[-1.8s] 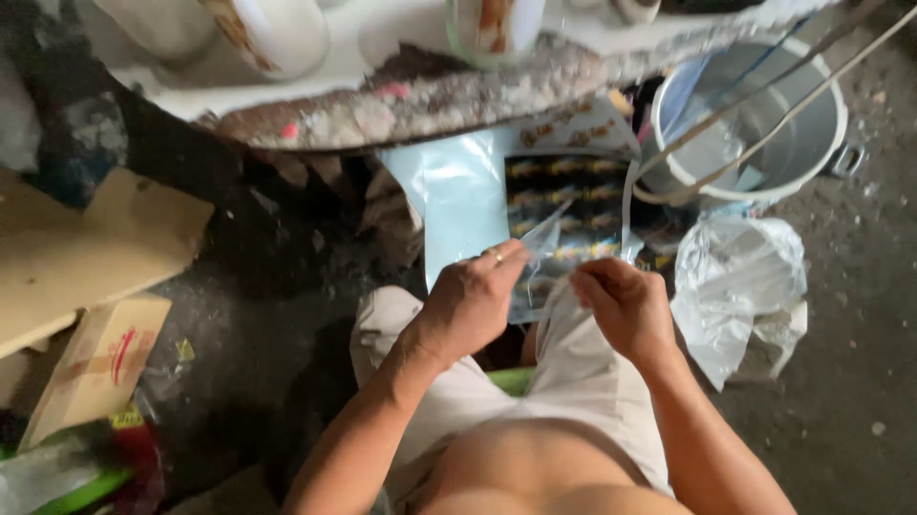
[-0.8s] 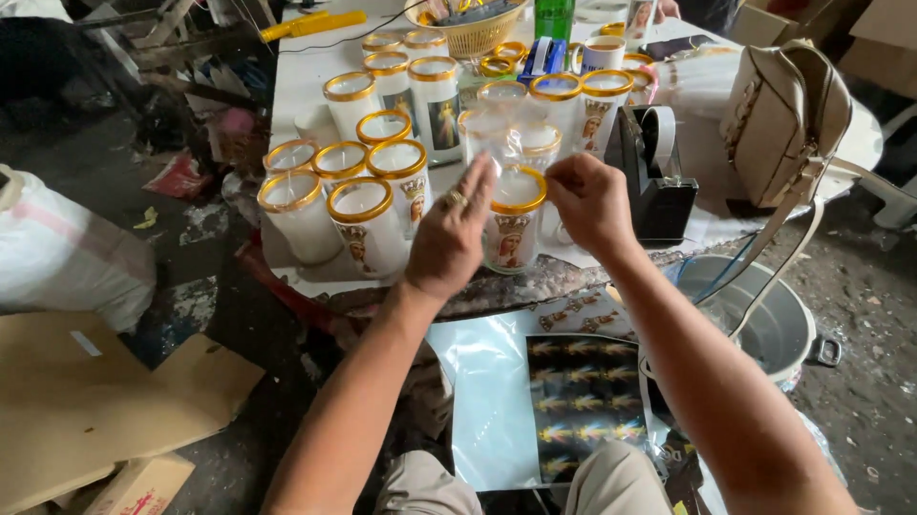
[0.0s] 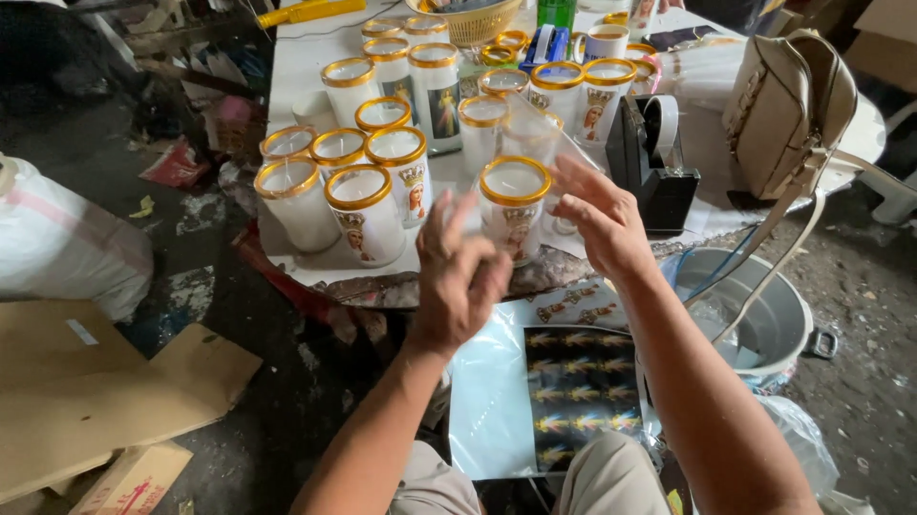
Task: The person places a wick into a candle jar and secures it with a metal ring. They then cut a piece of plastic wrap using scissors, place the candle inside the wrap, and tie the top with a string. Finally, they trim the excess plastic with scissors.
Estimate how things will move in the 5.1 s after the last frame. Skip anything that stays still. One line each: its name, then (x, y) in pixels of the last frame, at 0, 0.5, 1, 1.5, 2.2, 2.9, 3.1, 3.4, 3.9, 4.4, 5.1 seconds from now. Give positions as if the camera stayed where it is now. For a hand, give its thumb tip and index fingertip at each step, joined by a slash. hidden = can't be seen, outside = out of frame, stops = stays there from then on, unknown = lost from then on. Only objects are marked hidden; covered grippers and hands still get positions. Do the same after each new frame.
gold-rimmed candle jar: (513, 209) (521, 207) (521, 204) (519, 199) (519, 196) (549, 266) (561, 301) (537, 317) (558, 365) (514, 378) (521, 382)
clear plastic wrap sleeve: (527, 150) (534, 153) (515, 137) (515, 138) (516, 130) (538, 184) (542, 234) (526, 279) (550, 287) (495, 319) (502, 335)
left hand: (503, 253)/(494, 243) (522, 219)/(479, 163) (539, 235)/(502, 179) (547, 231)/(502, 169) (535, 231)/(504, 179) (581, 275)/(506, 186) (603, 328)/(529, 249) (577, 331)/(522, 282) (597, 440)/(579, 372) (537, 410)/(511, 352) (546, 433)/(534, 369)
right hand: (553, 196)/(558, 153) (530, 216)/(548, 155) (531, 227)/(535, 176) (525, 229)/(531, 183) (761, 159)/outside (631, 323)/(580, 265) (668, 336)/(595, 280) (625, 363)/(595, 298) (614, 393)/(573, 353) (535, 434)/(561, 389) (532, 430)/(560, 384)

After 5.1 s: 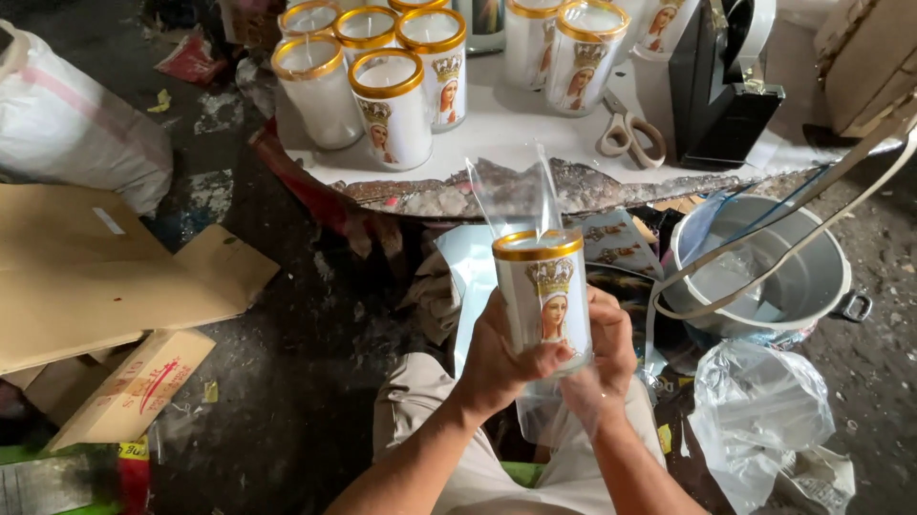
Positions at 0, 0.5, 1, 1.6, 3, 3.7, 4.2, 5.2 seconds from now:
gold-rimmed candle jar: (545, 300) (539, 314) (543, 296) (476, 318) (498, 409) (513, 453) (526, 447) (584, 368)
clear plastic wrap sleeve: (530, 250) (532, 276) (550, 317) (532, 401) (501, 410) (513, 451) (551, 455) (595, 346)
left hand: (568, 348)/(561, 286) (559, 322)/(546, 272) (587, 348)/(560, 294) (466, 319)/(489, 326) (479, 399)/(495, 411) (466, 455)/(543, 449) (525, 463)/(592, 442) (601, 412)/(573, 333)
right hand: (548, 348)/(583, 308) (542, 375)/(571, 281) (574, 353)/(582, 309) (534, 348)/(530, 337) (496, 421)/(486, 417) (564, 478)/(546, 488) (551, 441)/(550, 437) (592, 325)/(585, 319)

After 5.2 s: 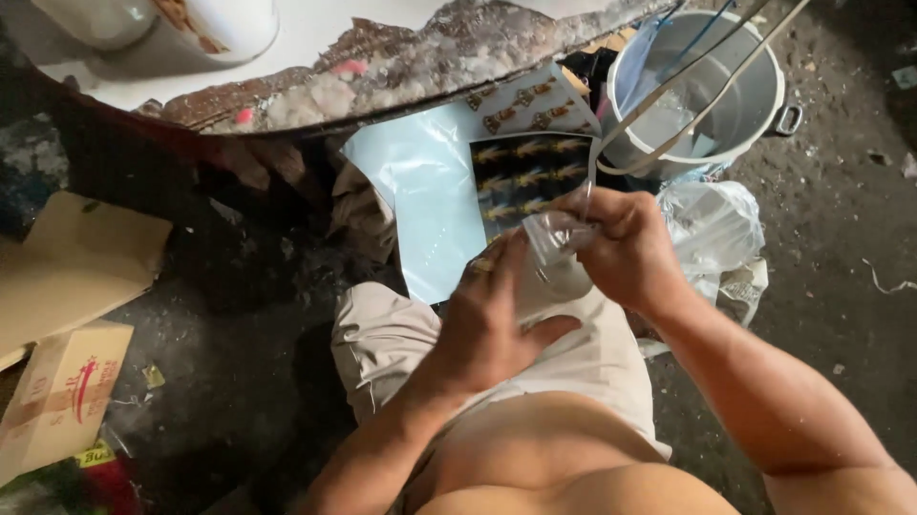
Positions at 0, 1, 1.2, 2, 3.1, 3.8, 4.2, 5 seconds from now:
gold-rimmed candle jar: (547, 275) (550, 287) (530, 287) (496, 355) (495, 349) (503, 365) (504, 369) (498, 358)
clear plastic wrap sleeve: (556, 246) (559, 256) (537, 244) (490, 310) (489, 308) (500, 331) (505, 353) (486, 322)
piece of clear tape: hidden hidden hidden hidden outside hidden hidden (530, 332)
left hand: (574, 319)/(528, 238) (542, 339)/(525, 225) (557, 345)/(523, 243) (515, 380)/(493, 322) (522, 382)/(494, 306) (484, 374)/(507, 311) (440, 343)/(512, 311) (527, 397)/(485, 314)
right hand: (548, 221)/(538, 217) (531, 230)/(528, 225) (517, 228)/(519, 228) outside outside unknown

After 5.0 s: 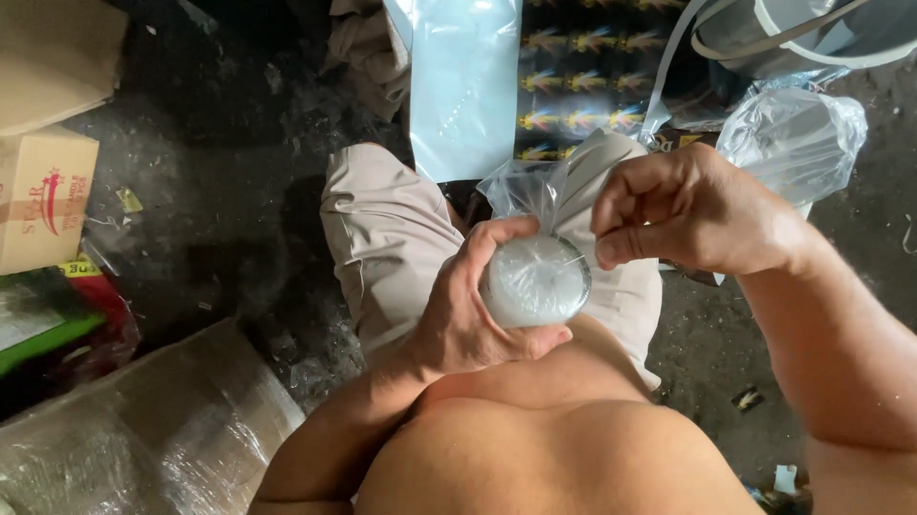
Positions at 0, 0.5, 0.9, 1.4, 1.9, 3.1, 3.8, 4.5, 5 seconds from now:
gold-rimmed candle jar: (534, 283) (541, 296) (536, 294) (615, 210) hidden hidden hidden hidden hidden
clear plastic wrap sleeve: (529, 236) (533, 244) (521, 241) (583, 143) outside hidden hidden hidden hidden
left hand: (562, 338)/(529, 225) (567, 356)/(535, 243) (569, 358)/(538, 242) (635, 284)/(606, 128) unknown
right hand: (602, 259)/(595, 235) (592, 260)/(594, 240) (573, 250)/(530, 214) (616, 262)/(636, 3) outside unknown

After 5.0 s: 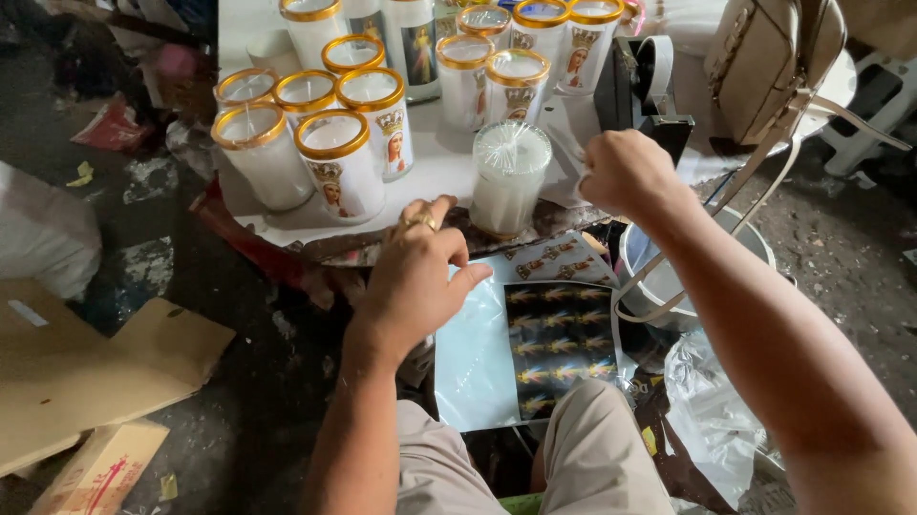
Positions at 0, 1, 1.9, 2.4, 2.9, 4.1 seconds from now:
scissors with beige handles: (576, 154) (567, 178) stops
piece of clear tape: hidden hidden (657, 117) (514, 110) (510, 114) hidden
left hand: (484, 271)/(458, 268) (689, 211)/(669, 167) (509, 178)/(479, 127) (488, 145)/(512, 122) (538, 184)/(497, 116) (531, 216)/(479, 137)
right hand: (594, 187)/(592, 173) (675, 97)/(706, 63) (685, 161)/(668, 111) (562, 104)/(558, 47) (515, 107)/(541, 47) (468, 185)/(482, 115)

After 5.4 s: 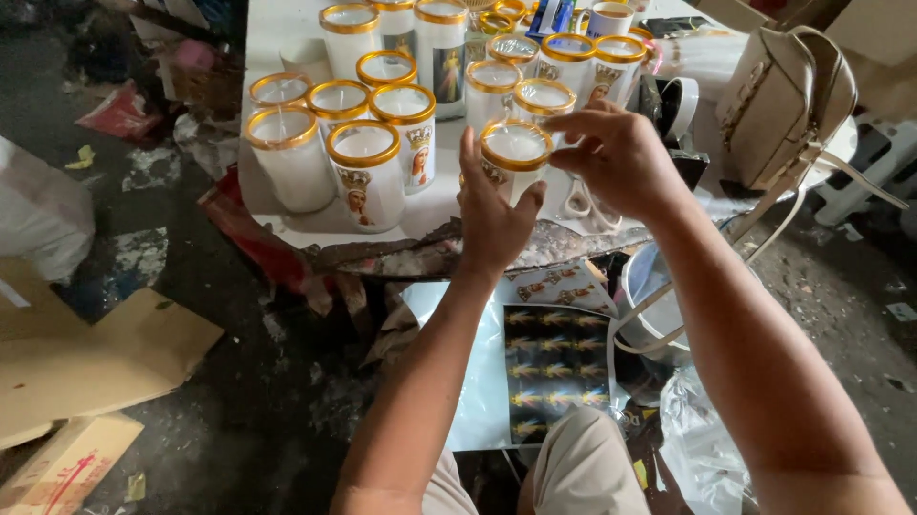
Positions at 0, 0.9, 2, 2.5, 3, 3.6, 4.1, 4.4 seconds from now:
piece of clear tape: hidden hidden hidden hidden hidden hidden (688, 151) (669, 154)
left hand: (542, 185)/(467, 128) (545, 178)/(460, 119) (540, 172)/(459, 120) (537, 174)/(457, 122) (547, 157)/(468, 106) (537, 166)/(474, 114) stops
right hand: (552, 155)/(548, 126) (547, 124)/(551, 172) (547, 144)/(547, 160) (540, 163)/(541, 180) (537, 166)/(542, 184) (693, 135)/(701, 130) (694, 164)/(719, 146) (671, 193)/(687, 153)

